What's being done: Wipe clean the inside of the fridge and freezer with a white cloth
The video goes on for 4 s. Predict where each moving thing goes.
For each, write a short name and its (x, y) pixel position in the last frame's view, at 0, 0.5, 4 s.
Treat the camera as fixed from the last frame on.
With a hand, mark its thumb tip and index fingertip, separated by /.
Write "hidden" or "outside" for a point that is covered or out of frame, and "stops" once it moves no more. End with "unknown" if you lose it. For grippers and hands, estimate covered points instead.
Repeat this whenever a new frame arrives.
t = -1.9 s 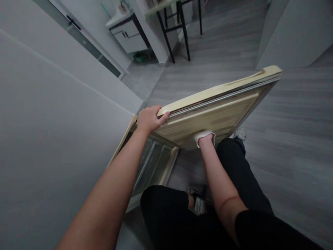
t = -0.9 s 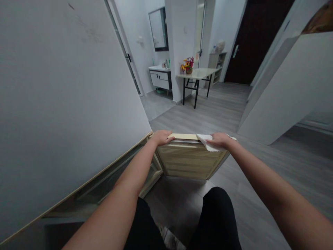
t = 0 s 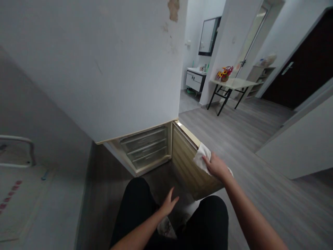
white cloth: (203, 157) (167, 158) hidden
small freezer door with cream trim: (195, 167) (174, 168) (146, 157)
right hand: (203, 156)/(210, 156) (170, 164)/(171, 155) (173, 180)/(171, 176)

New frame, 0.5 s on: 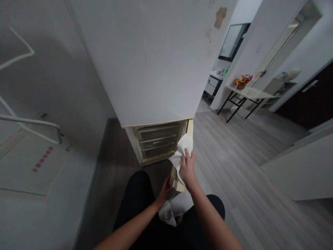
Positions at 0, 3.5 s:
small freezer door with cream trim: (182, 163) (157, 148)
right hand: (184, 157)/(185, 150) (179, 174)/(177, 170)

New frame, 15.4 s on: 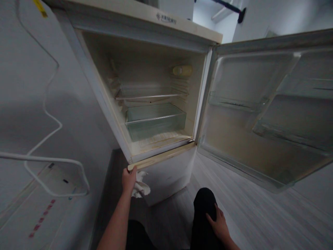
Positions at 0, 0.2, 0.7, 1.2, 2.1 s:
white cloth: (140, 185) (140, 185) (146, 219) outside outside
small freezer door with cream trim: (166, 174) (166, 173) (169, 183) (188, 194) (218, 199)
left hand: (135, 167)/(132, 169) (136, 167)/(132, 170) (143, 199)/(138, 201) (151, 240)/(152, 243) (172, 242)/(172, 244)
right hand: (208, 213)/(215, 205) (207, 212)/(214, 203) (191, 224)/(190, 206) (178, 244)/(170, 233) (271, 221)/(261, 217)

